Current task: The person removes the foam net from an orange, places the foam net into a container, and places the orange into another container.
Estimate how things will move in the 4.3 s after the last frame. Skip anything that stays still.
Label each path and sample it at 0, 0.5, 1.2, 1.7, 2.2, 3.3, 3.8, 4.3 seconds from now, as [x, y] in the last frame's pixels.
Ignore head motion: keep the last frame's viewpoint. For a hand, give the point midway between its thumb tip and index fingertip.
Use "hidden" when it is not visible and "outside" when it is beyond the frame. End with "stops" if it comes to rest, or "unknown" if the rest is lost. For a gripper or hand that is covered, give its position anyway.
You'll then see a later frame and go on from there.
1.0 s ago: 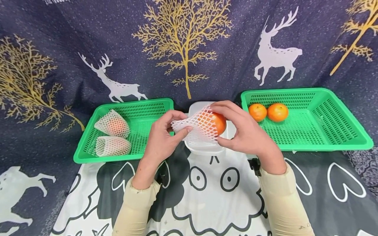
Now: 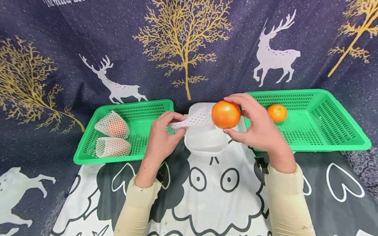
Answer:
orange: [226, 114] [233, 110] [244, 110] [253, 110] [262, 110] [288, 99] [292, 103] [297, 106]
white foam net: [193, 120] [196, 121] [202, 116] [207, 119] [208, 118] stops
left hand: [185, 124] [188, 124] [194, 117] [198, 118] [198, 119] [202, 124] [203, 127] [204, 129]
right hand: [224, 117] [232, 114] [241, 112] [252, 111] [261, 109] [287, 97] [291, 101] [297, 104]

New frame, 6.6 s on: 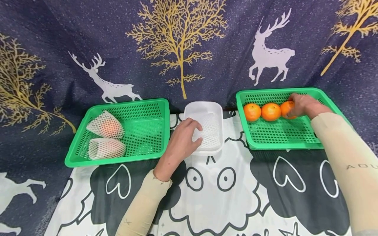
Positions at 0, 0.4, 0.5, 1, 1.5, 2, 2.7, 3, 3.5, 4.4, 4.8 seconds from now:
left hand: [201, 135] [199, 134] [199, 134] [195, 135] [192, 133] [188, 132] [180, 131] [178, 132] [171, 135] [143, 137] [133, 137]

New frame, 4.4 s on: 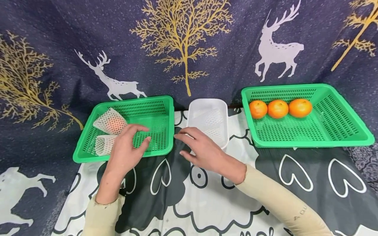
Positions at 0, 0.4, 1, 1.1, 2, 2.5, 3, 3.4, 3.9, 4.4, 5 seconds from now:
orange: [112, 144] [112, 144] [112, 144] [112, 144] [121, 144] [122, 144] [122, 144] stops
white foam net: [105, 145] [105, 145] [105, 145] [105, 145] [120, 143] [122, 143] [124, 143] stops
left hand: [147, 134] [138, 134] [123, 134] [120, 134] [114, 139] [117, 140] [119, 140] [121, 140] stops
right hand: [177, 144] [168, 150] stops

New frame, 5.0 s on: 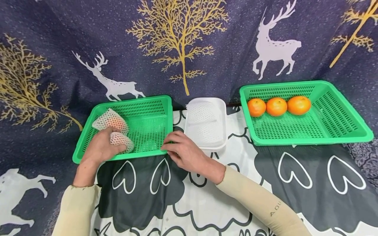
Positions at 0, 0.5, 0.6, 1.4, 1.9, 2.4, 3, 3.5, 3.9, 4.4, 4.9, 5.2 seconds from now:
orange: [120, 142] [125, 140] [126, 139] [137, 135] [145, 131] [151, 128] [159, 124] [167, 122] [175, 122] [182, 126] [180, 123] [180, 123]
white foam net: [120, 141] [125, 140] [127, 139] [137, 135] [146, 131] [151, 128] [159, 124] [168, 122] [176, 122] [182, 126] [180, 123] [181, 123]
left hand: [120, 138] [125, 136] [126, 136] [136, 132] [142, 127] [148, 124] [156, 120] [165, 117] [174, 117] [181, 121] [177, 118] [177, 118]

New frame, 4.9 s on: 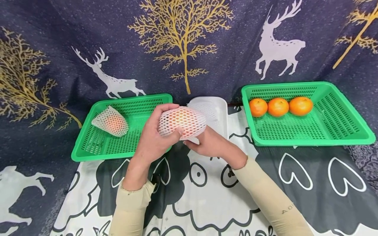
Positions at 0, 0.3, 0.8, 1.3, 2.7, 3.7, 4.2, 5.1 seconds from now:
orange: [182, 123] [183, 122] [183, 123] [184, 123] [191, 125] [197, 123] [201, 124] [208, 122]
white foam net: [182, 123] [183, 122] [183, 123] [184, 123] [188, 126] [190, 124] stops
left hand: [179, 118] [180, 118] [180, 118] [181, 119] [187, 123] [187, 122] [185, 123] [182, 122]
right hand: [181, 135] [190, 132] [202, 122] [198, 123] [189, 132] [196, 130] [200, 129] [206, 123]

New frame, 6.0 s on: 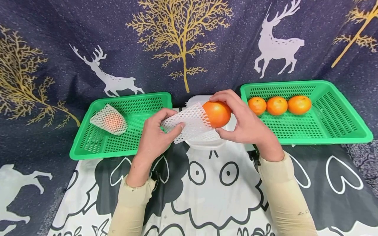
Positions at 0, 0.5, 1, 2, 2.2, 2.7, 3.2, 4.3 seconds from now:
orange: [217, 114] [224, 108] [230, 104] [246, 103] [250, 103] [263, 101] [263, 104] [259, 119]
white foam net: [188, 122] [189, 123] [192, 122] [196, 120] [196, 118] [197, 110] [200, 105] [205, 112]
left hand: [181, 121] [183, 121] [185, 120] [186, 119] [186, 118] [186, 108] [192, 98] [198, 104]
right hand: [213, 115] [223, 110] [227, 105] [244, 104] [248, 102] [258, 101] [261, 103] [259, 120]

